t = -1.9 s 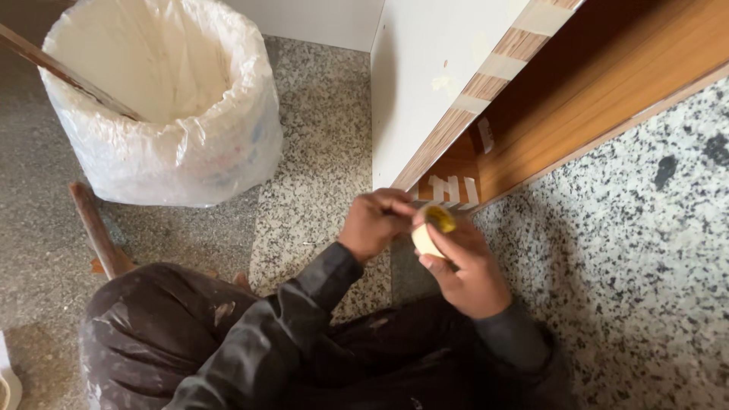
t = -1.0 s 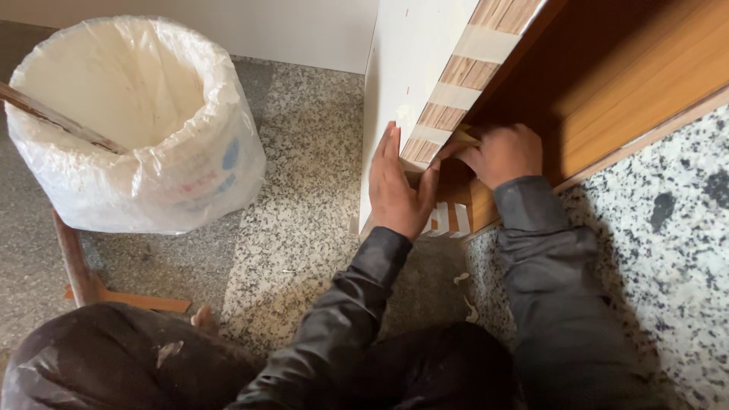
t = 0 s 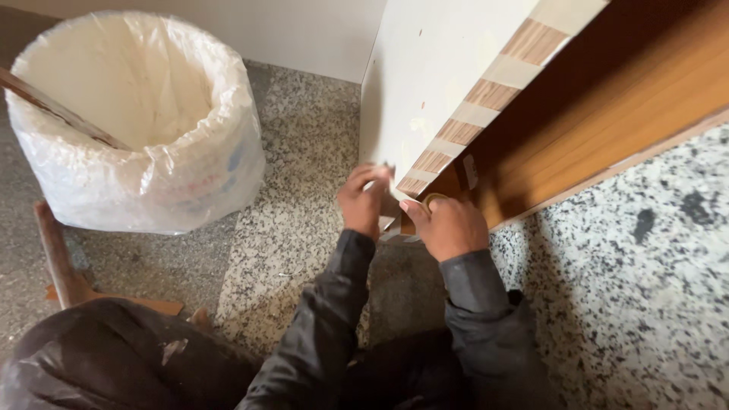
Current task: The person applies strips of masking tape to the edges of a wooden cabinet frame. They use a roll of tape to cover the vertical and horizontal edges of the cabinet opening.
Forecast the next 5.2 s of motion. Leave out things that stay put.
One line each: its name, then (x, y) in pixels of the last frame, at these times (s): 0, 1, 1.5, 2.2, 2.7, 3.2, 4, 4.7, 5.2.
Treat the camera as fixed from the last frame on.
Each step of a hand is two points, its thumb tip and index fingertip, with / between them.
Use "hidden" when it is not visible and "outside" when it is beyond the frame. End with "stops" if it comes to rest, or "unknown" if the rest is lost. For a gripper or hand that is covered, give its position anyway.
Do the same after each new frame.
masking tape roll with yellow core: (435, 205) (433, 243) (431, 228) (431, 227) (430, 227) (424, 265) (438, 241) (434, 224) (431, 212)
left hand: (388, 175)/(386, 173) (419, 191)/(391, 160) (386, 207)/(384, 205) (420, 213)/(387, 181) (412, 216)/(384, 174) (377, 247)/(376, 245) (403, 251)/(370, 213) (391, 219)/(365, 201) (381, 221)/(365, 200)
right hand: (405, 204)/(433, 225) (436, 216)/(440, 210) (403, 229)/(418, 247) (435, 194)/(441, 177) (431, 234)/(435, 237) (398, 261)/(422, 279) (413, 253)/(415, 247) (408, 213)/(402, 206) (424, 196)/(427, 188)

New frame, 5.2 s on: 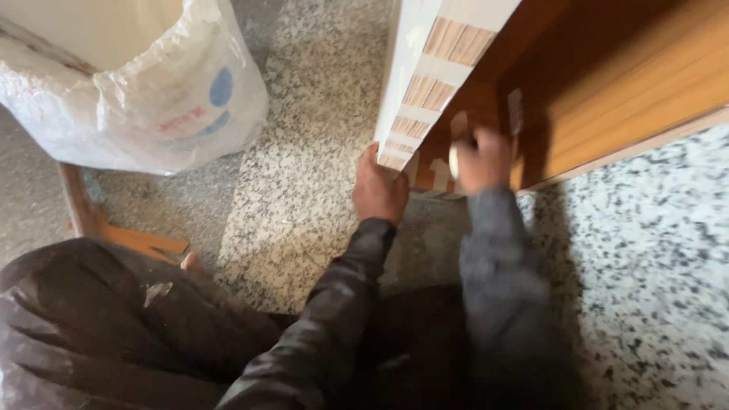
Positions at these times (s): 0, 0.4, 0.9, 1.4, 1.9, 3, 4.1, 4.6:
masking tape roll with yellow core: (456, 161) (448, 206) (445, 197) (460, 156) hidden (447, 200) hidden hidden
left hand: (397, 168)/(378, 143) (415, 192)/(380, 152) (385, 159)/(383, 159) (385, 110)/(393, 110) (408, 157)/(379, 127) (400, 180)/(415, 156) outside unknown
right hand: (448, 140)/(455, 131) (437, 224)/(457, 190) (415, 193)/(446, 164) (434, 169)/(437, 157) (436, 145)/(431, 129) (434, 203)/(455, 186) outside outside

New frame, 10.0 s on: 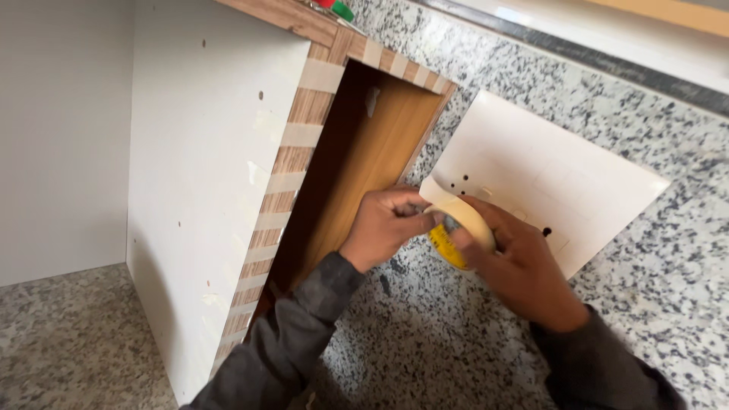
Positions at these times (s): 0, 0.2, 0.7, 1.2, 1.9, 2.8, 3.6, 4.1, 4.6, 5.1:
masking tape roll with yellow core: (460, 232) (475, 190) (482, 186) (471, 178) (510, 210) (498, 199) (495, 197) (442, 333) (468, 226) (450, 207)
left hand: (441, 218)/(447, 201) (436, 177)/(445, 169) (426, 110)/(424, 114) (421, 98)/(401, 99) (433, 111)/(412, 87) (428, 111)/(401, 86) (445, 120)/(401, 85) (399, 141)/(395, 134) (420, 148)/(415, 149) (396, 125)/(377, 126)
right hand: (465, 229)/(460, 203) (488, 190)/(477, 174) (467, 139)/(478, 157) (470, 133)/(494, 140) (479, 166)/(494, 186) (491, 153)/(504, 180) (490, 151)/(497, 176) (444, 281)/(437, 285) (443, 186)/(455, 203) (446, 163)/(459, 177)

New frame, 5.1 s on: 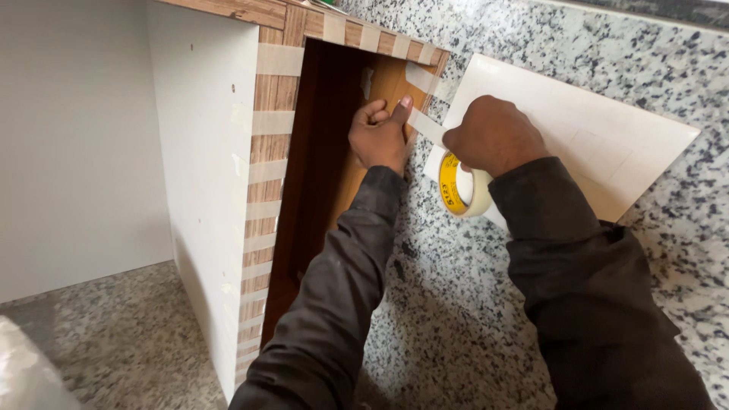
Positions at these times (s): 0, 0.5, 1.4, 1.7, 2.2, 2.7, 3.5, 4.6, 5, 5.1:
masking tape roll with yellow core: (464, 184) (462, 185) (501, 206) (493, 201) (493, 203) (411, 333) (449, 273) (456, 240) (482, 254) (480, 247)
left hand: (403, 104)/(385, 108) (419, 121)/(404, 103) (421, 118)/(396, 98) (423, 116)/(396, 97) (437, 122)/(394, 94) (436, 126)/(391, 93) (412, 203)/(414, 198) (406, 152)/(388, 131) stops
right hand: (454, 138)/(470, 151) (453, 139)/(473, 153) (481, 156)/(495, 178) (476, 150)/(493, 173) (483, 150)/(498, 174) (414, 288)/(416, 306) (431, 232)/(439, 248) (426, 192)/(454, 205) (461, 206)/(473, 230) (461, 199)/(474, 223)

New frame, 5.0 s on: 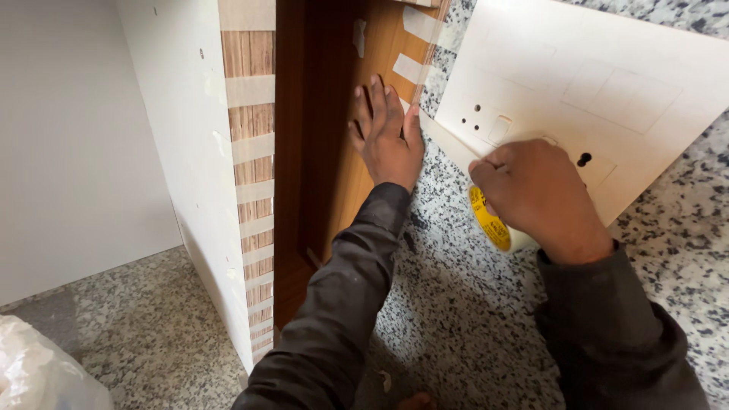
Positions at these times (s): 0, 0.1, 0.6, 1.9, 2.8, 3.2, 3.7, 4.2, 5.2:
masking tape roll with yellow core: (498, 219) (496, 212) (485, 206) (416, 354) (439, 220) (432, 224) (469, 278) (468, 268) (453, 254)
left hand: (415, 109)/(392, 89) (415, 109)/(391, 90) (411, 109)/(388, 87) (414, 119)/(378, 82) (394, 145)/(390, 149) (383, 146)/(373, 134) (391, 152)/(376, 132) (390, 147)/(369, 129) (400, 147)/(375, 124)
right hand: (473, 168)/(488, 193) (473, 160)/(488, 186) (467, 155)/(485, 171) (420, 310)/(417, 322) (421, 173)/(444, 178) (419, 169)/(438, 173) (445, 234)/(458, 240) (442, 215)/(456, 226) (435, 206)/(450, 219)

